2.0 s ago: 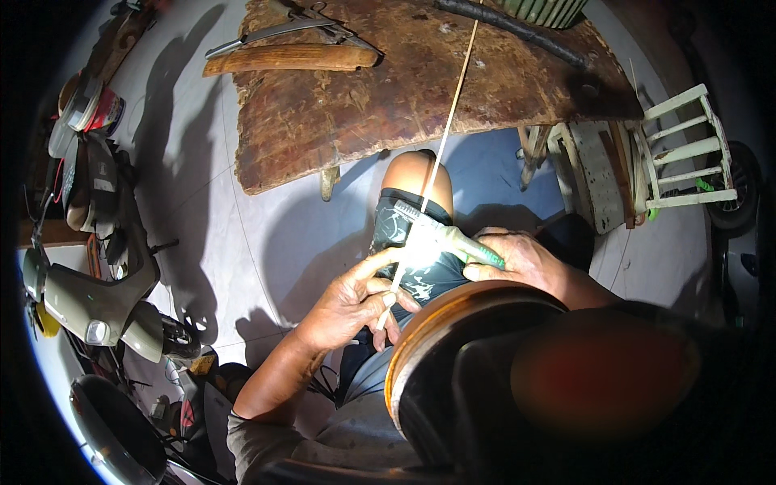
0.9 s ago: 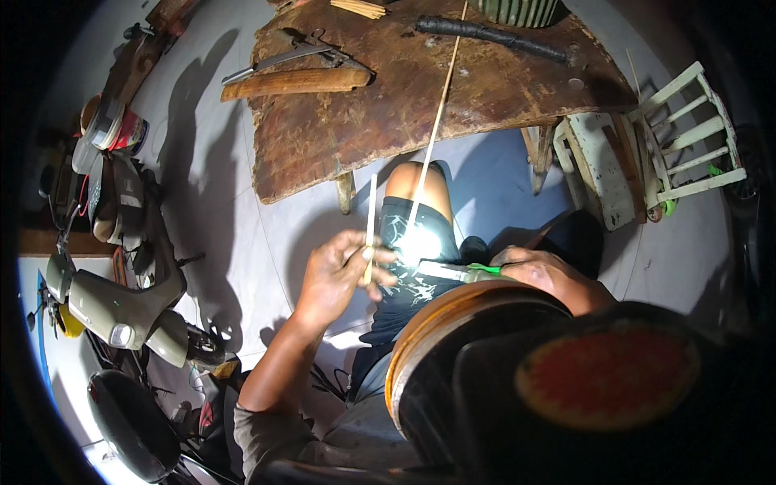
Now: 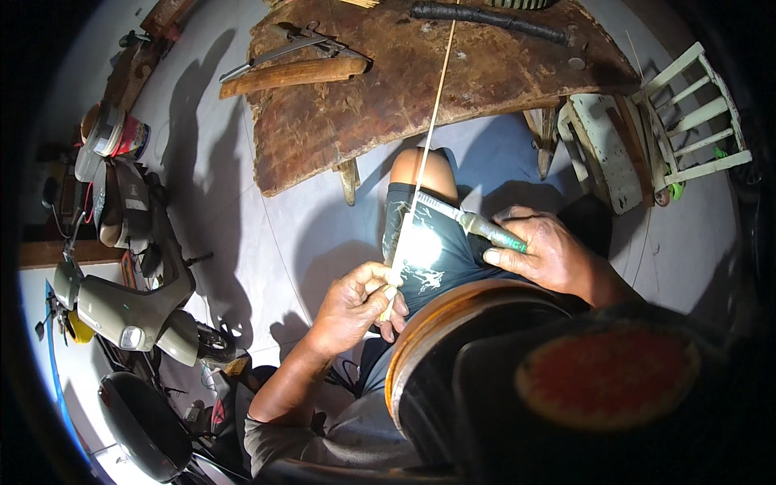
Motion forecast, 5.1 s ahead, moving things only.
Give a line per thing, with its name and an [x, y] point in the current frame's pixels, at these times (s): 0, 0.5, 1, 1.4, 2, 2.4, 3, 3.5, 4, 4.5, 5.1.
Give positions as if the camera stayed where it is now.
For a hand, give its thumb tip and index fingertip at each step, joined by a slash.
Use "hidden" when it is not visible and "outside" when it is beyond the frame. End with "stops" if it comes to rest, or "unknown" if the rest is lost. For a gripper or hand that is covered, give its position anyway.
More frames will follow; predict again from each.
green-handled utility knife: [472, 222] [472, 215] [471, 215] [464, 222] [441, 228] [439, 226] [439, 226] [440, 226] [495, 239] [485, 205] [474, 204]
long thin bamboo strip: [429, 136] [424, 167] [422, 173] [426, 154] [426, 148] [425, 147] [426, 147] [432, 126] [443, 81] [438, 117] [432, 148]
bunch of short bamboo sticks: [396, 264] [404, 257] [401, 256] [401, 256] [393, 267] [392, 267] [391, 268] [388, 286] [399, 179] [405, 247] [406, 252]
left hand: [388, 288]/[396, 283] [399, 285]/[405, 276] [399, 285]/[404, 276] [396, 287]/[400, 254] [390, 287]/[395, 247] [388, 289]/[395, 249] [387, 287]/[395, 248] [382, 305]/[396, 288] [401, 196]/[409, 192] [404, 267]/[411, 264] [402, 282]/[409, 273]
right hand: [490, 257]/[508, 253] [489, 253]/[511, 248] [491, 251]/[513, 249] [486, 260]/[497, 254] [462, 261]/[484, 258] [460, 259]/[475, 252] [459, 256]/[473, 249] [461, 258]/[477, 251] [516, 270]/[530, 261] [503, 239]/[515, 235] [492, 239]/[510, 238]

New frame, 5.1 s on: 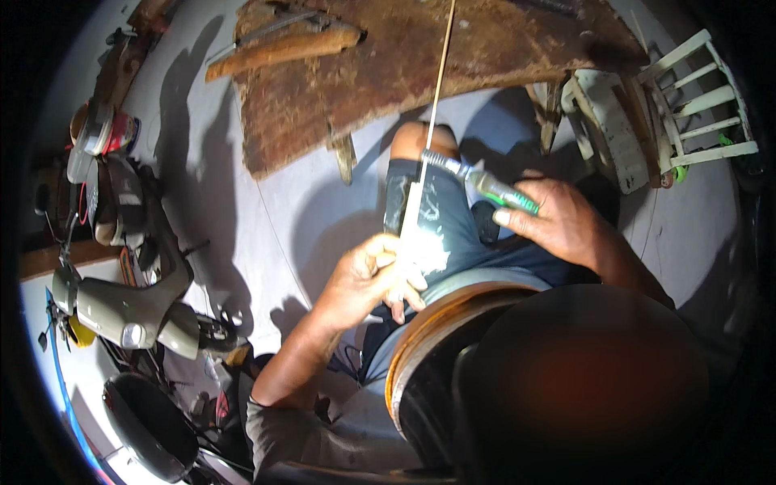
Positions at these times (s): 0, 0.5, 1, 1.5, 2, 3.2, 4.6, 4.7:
green-handled utility knife: [480, 181] [478, 179] [479, 180] [456, 198] [449, 202] [502, 209] [481, 180] [481, 181]
long thin bamboo strip: [433, 121] [427, 142] [430, 136] [428, 120] [430, 122] [447, 44] [431, 137] [431, 138]
bunch of short bamboo sticks: [407, 233] [406, 233] [407, 232] [401, 246] [400, 247] [397, 151] [408, 226] [409, 226]
left hand: [405, 266]/[412, 255] [407, 261]/[414, 254] [404, 261]/[412, 252] [401, 269]/[406, 233] [401, 270]/[407, 236] [402, 172]/[410, 167] [407, 254]/[418, 248] [407, 254]/[418, 249]
right hand: [500, 219]/[518, 218] [496, 218]/[517, 213] [497, 220]/[515, 217] [478, 233]/[504, 235] [468, 235]/[493, 236] [527, 249]/[541, 239] [497, 219]/[522, 221] [497, 218]/[522, 221]

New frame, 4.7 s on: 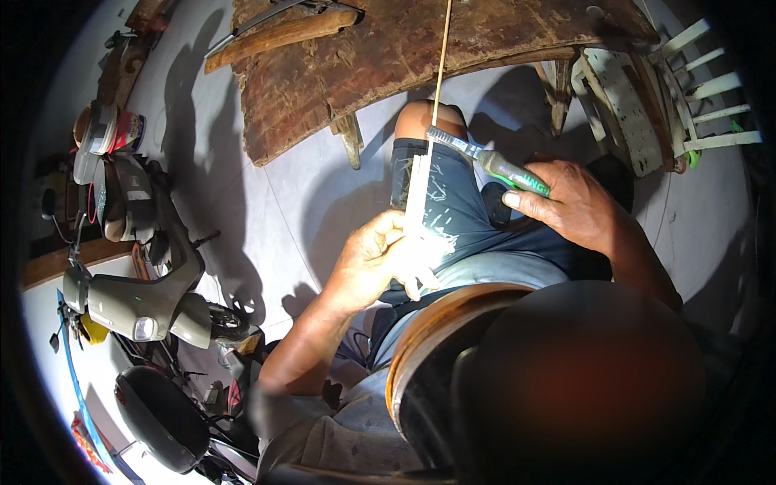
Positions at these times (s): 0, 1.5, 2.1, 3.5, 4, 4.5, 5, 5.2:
green-handled utility knife: [489, 160] [461, 185] hidden [485, 163] [478, 168] [462, 176] [457, 179] [468, 200]
long thin bamboo strip: [435, 116] [440, 61] [444, 20] [441, 103] [441, 103] [443, 88] [442, 78] [446, 47]
bunch of short bamboo sticks: [415, 209] [411, 227] [398, 124] [416, 206] [416, 210] [412, 220] [406, 231] [369, 210]
left hand: [413, 238]/[425, 231] [415, 257]/[431, 240] [405, 146]/[414, 140] [415, 239]/[428, 230] [415, 244]/[424, 232] [413, 250]/[422, 236] [406, 257]/[420, 248] [373, 237]/[383, 228]
right hand: [506, 199]/[533, 202] [476, 212]/[491, 203] [536, 228]/[547, 219] [507, 205]/[527, 201] [500, 209]/[525, 210] [483, 211]/[513, 215] [476, 204]/[493, 198] [495, 230]/[504, 215]

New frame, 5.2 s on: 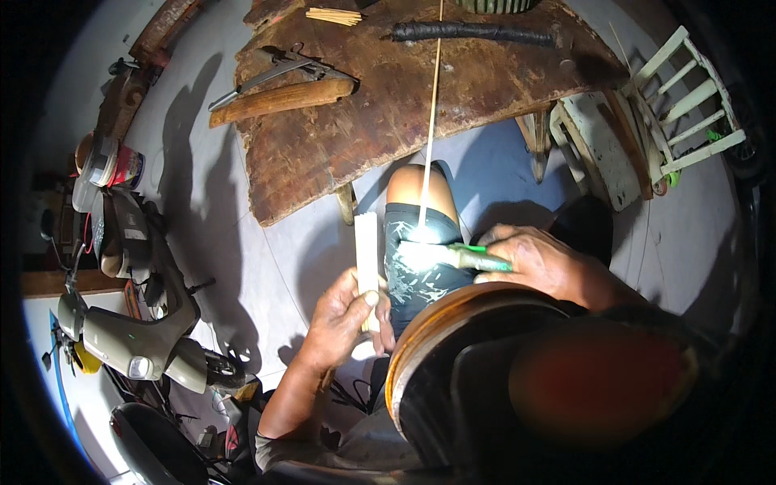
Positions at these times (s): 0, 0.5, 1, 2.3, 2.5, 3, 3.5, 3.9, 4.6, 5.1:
green-handled utility knife: [456, 256] [515, 219] [473, 223] [449, 231] [445, 230] [440, 233] [472, 265] [519, 216] [466, 217] [466, 214]
long thin bamboo strip: [433, 115] [437, 98] [426, 151] [424, 159] [426, 156] [425, 154] [435, 100] [443, 89] [426, 155] [424, 176]
bunch of short bamboo sticks: [367, 269] [422, 176] [401, 273] [397, 274] [397, 272] [395, 277] [373, 212] [428, 181] [403, 260] [402, 257]
left hand: [372, 293]/[381, 285] [433, 191]/[444, 194] [405, 301]/[413, 299] [398, 297]/[405, 285] [399, 300]/[406, 284] [399, 306]/[409, 294] [381, 230]/[386, 223] [436, 198]/[446, 200] [406, 284]/[414, 277] [408, 282]/[416, 276]
right hand: [481, 281]/[489, 267] [530, 255]/[548, 251] [493, 256]/[509, 258] [470, 264]/[493, 260] [465, 261]/[489, 260] [462, 260]/[478, 255] [502, 292]/[494, 271] [534, 252]/[549, 247] [483, 252]/[504, 253] [484, 251]/[513, 249]

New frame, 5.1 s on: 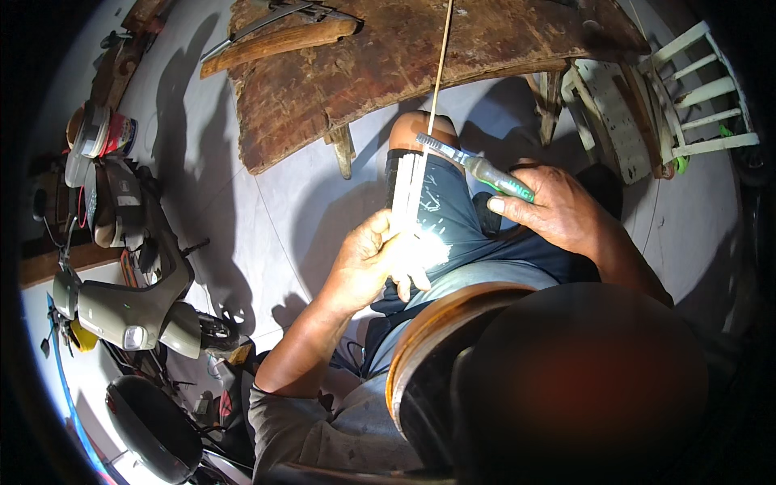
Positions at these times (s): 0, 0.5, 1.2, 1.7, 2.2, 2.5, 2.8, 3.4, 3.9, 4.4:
green-handled utility knife: [475, 165] [458, 172] [453, 174] [468, 208] [530, 169] [497, 154] [486, 152] [487, 151] [478, 164] [462, 166]
long thin bamboo strip: [432, 121] [435, 96] [436, 83] [448, 42] [455, 24] [442, 73] [439, 90] [437, 119] [441, 95] [441, 86]
bunch of short bamboo sticks: [404, 209] [400, 213] [400, 216] [363, 192] [435, 114] [408, 194] [407, 213] [411, 202] [409, 206] [405, 209]
left hand: [409, 236]/[418, 229] [399, 236]/[408, 229] [407, 237]/[414, 234] [374, 220]/[380, 205] [447, 130]/[457, 130] [412, 224]/[422, 223] [410, 243]/[421, 240] [420, 234]/[428, 227] [413, 238]/[425, 226] [408, 238]/[420, 233]
right hand: [494, 205]/[524, 207] [476, 208]/[500, 213] [475, 206]/[494, 208] [496, 241]/[504, 228] [543, 209]/[565, 209] [513, 194]/[532, 194] [502, 192]/[521, 193] [502, 189]/[532, 194] [499, 205]/[518, 198] [485, 204]/[503, 200]

